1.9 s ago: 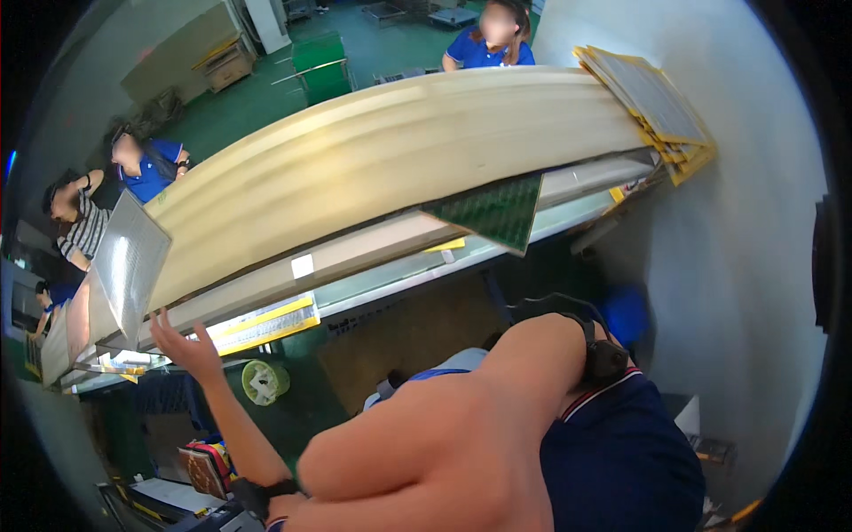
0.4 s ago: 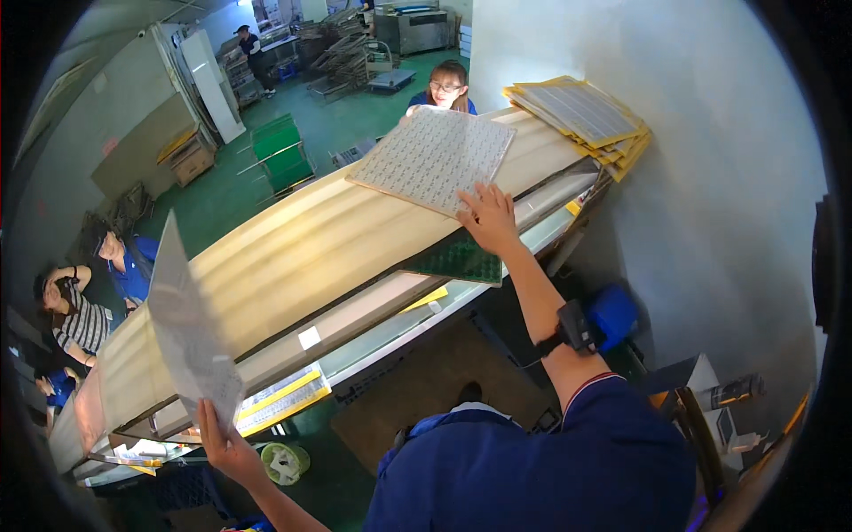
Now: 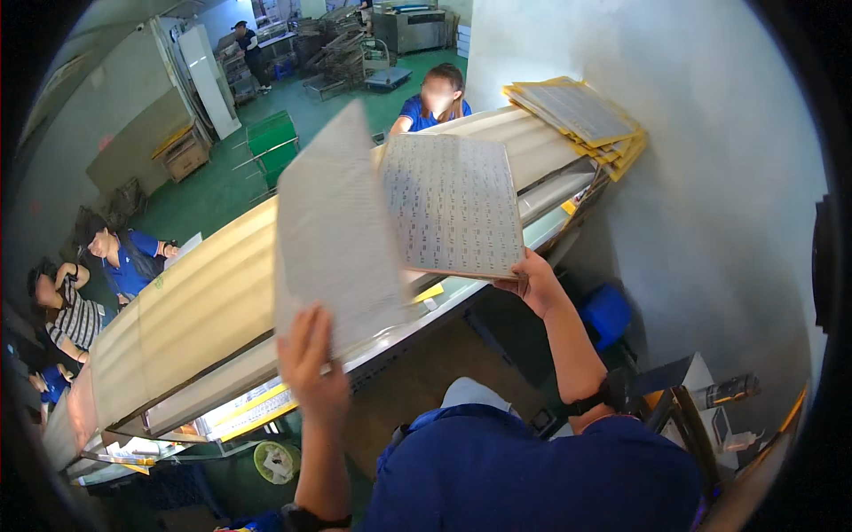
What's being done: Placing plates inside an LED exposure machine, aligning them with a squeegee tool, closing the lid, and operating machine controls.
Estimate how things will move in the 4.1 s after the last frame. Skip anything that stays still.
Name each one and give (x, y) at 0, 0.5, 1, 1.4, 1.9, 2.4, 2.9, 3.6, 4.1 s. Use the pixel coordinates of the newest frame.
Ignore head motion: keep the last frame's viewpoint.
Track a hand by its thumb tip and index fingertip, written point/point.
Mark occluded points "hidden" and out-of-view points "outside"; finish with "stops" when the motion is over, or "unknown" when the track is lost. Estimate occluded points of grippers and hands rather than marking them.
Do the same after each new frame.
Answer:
grey finely lined circuit plate: (339, 233) (452, 240) (386, 456) outside outside outside stops
grey dash-patterned circuit plate: (450, 206) (385, 287) outside outside (625, 521) outside stops
left hand: (335, 353)/(330, 314) (375, 309)/(355, 304) (481, 511)/(464, 517) (637, 509)/(634, 512) (631, 505)/(645, 506) (634, 505)/(650, 508) (533, 529)/outside outside outside
right hand: (511, 256)/(502, 244) (530, 273)/(519, 258) (463, 376)/(434, 375) outside outside unknown

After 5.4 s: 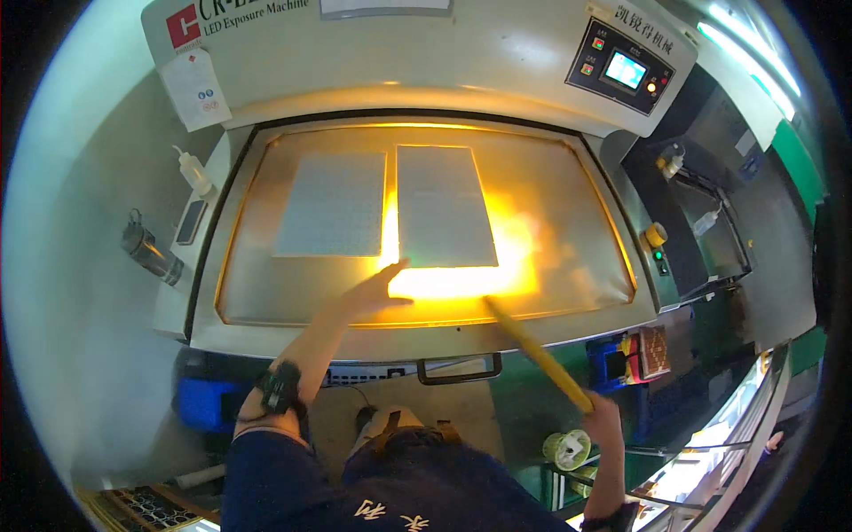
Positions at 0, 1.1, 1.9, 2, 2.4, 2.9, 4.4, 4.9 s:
yellow squeegee with blue edge: (537, 352) (328, 153) (347, 142) (361, 138) (366, 270) (456, 313) (479, 308) (497, 306)
left hand: (403, 308)/(400, 266) (290, 173)/(304, 157) (301, 167)/(313, 147) (314, 161)/(328, 142) (311, 296)/(324, 268) (373, 347)/(392, 317) (399, 330)/(417, 301) (410, 353)/(427, 315)
right hand: (580, 410)/(579, 395) (381, 172)/(369, 154) (391, 164)/(380, 144) (401, 160)/(392, 139) (430, 286)/(413, 267) (501, 330)/(489, 307) (641, 273)/(663, 269) (551, 320)/(542, 290)

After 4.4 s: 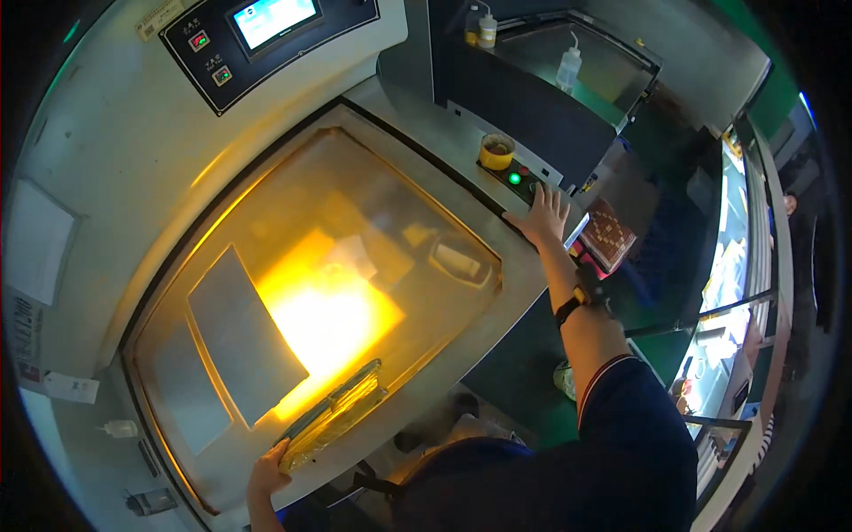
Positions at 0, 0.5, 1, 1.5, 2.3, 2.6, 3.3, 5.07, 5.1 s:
yellow squeegee with blue edge: (333, 415) (323, 435) (199, 292) (192, 283) (304, 421) (345, 393) (345, 402) hidden hidden
grey smooth circuit plate: hidden hidden hidden hidden hidden hidden (171, 350) (224, 423) (229, 425)
lower exposure tray with clear lid and handle: hidden hidden hidden hidden hidden hidden (215, 357) (114, 470) (114, 470)
left hand: (288, 477)/(285, 441) (310, 485)/(299, 449) (198, 324)/(190, 304) (190, 314)/(182, 296) (325, 471)/(297, 446) (363, 505)/(365, 497) outside/(282, 523) (125, 524)/(97, 485) (126, 521)/(98, 484)
right hand: (508, 213)/(538, 183) (392, 402)/(363, 377) (248, 263)/(224, 261) (235, 257)/(218, 253) (373, 390)/(336, 385) (397, 360)/(376, 361) (296, 404)/(292, 389) (289, 428)/(298, 427) (289, 433)/(298, 434)

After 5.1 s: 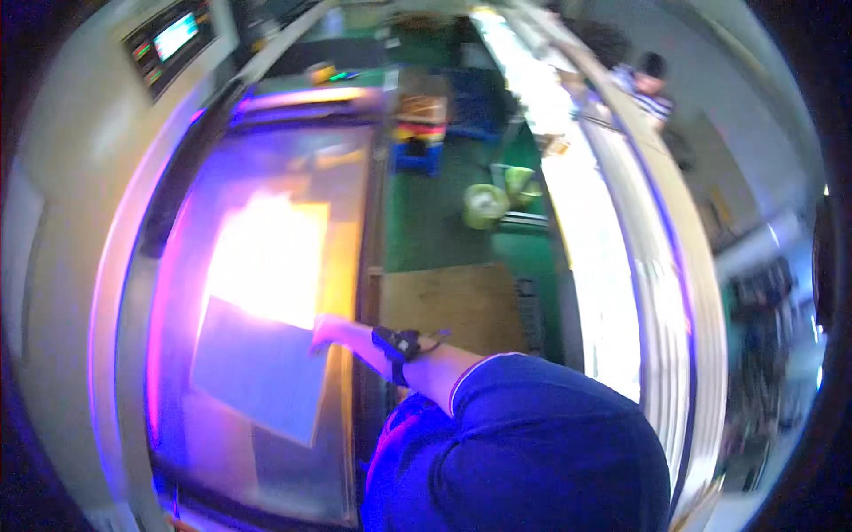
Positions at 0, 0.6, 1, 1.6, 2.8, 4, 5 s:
grey smooth circuit plate: (261, 368) (618, 331) (636, 391) (652, 392) (652, 392) hidden hidden
green circuit plate: hidden hidden hidden hidden (756, 371) (610, 298) hidden
lower exposure tray with clear lid and handle: (144, 266) (144, 266) (144, 266) (144, 266) (144, 266) (144, 266) (145, 352)
left hand: outside (197, 422)/(153, 430) (446, 421)/(447, 417) (519, 387)/(500, 388) (506, 316)/(491, 318) (450, 317)/(441, 303) unknown
right hand: (317, 341)/(325, 339) (582, 379)/(573, 377) (604, 401)/(590, 401) (588, 393)/(582, 385) (653, 375)/(667, 369) (599, 374)/(615, 343) (262, 168)/(231, 117)

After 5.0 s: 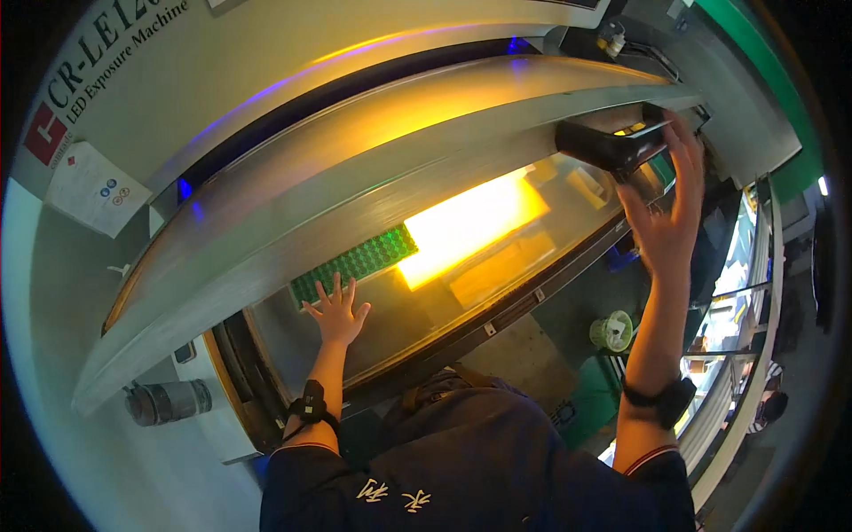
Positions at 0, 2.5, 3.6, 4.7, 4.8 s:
yellow squeegee with blue edge: hidden hidden hidden (351, 277) (304, 213)
lower exposure tray with clear lid and handle: (386, 160) (448, 211) (413, 215) stops

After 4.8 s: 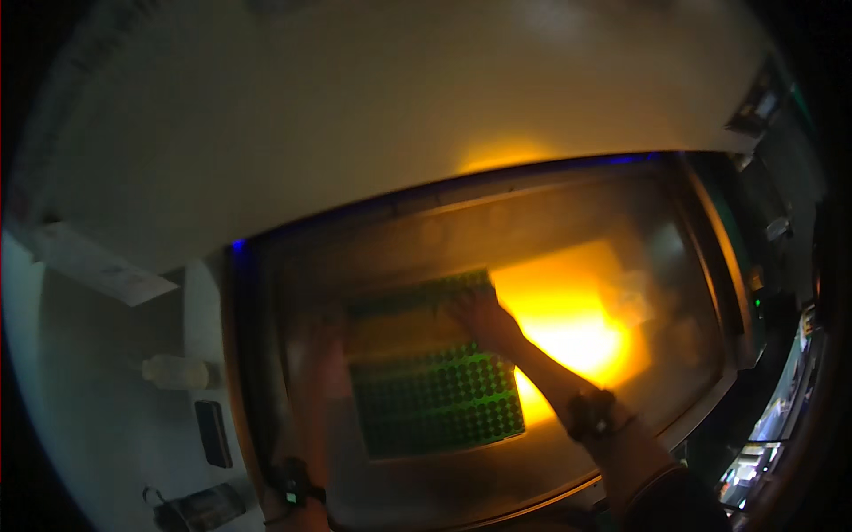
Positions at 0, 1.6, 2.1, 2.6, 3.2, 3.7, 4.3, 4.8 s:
yellow squeegee with blue edge: (406, 326) (482, 265) (522, 462) (573, 452) (553, 466) (489, 467) (482, 286) (553, 476)
left hand: (360, 343)/(364, 326) (403, 293)/(410, 271) (449, 504)/(456, 482) (516, 507)/(513, 489) (494, 518)/(505, 493) (393, 480)/(401, 458) (431, 351)/(434, 326) (501, 502)/(510, 474)
right hand: (490, 326)/(469, 305) (538, 267)/(513, 246) (564, 480)/(555, 468) (728, 356)/(733, 343) (744, 329)/(761, 316) (615, 511)/(636, 488) (615, 490)/(645, 460) (595, 479)/(586, 462)

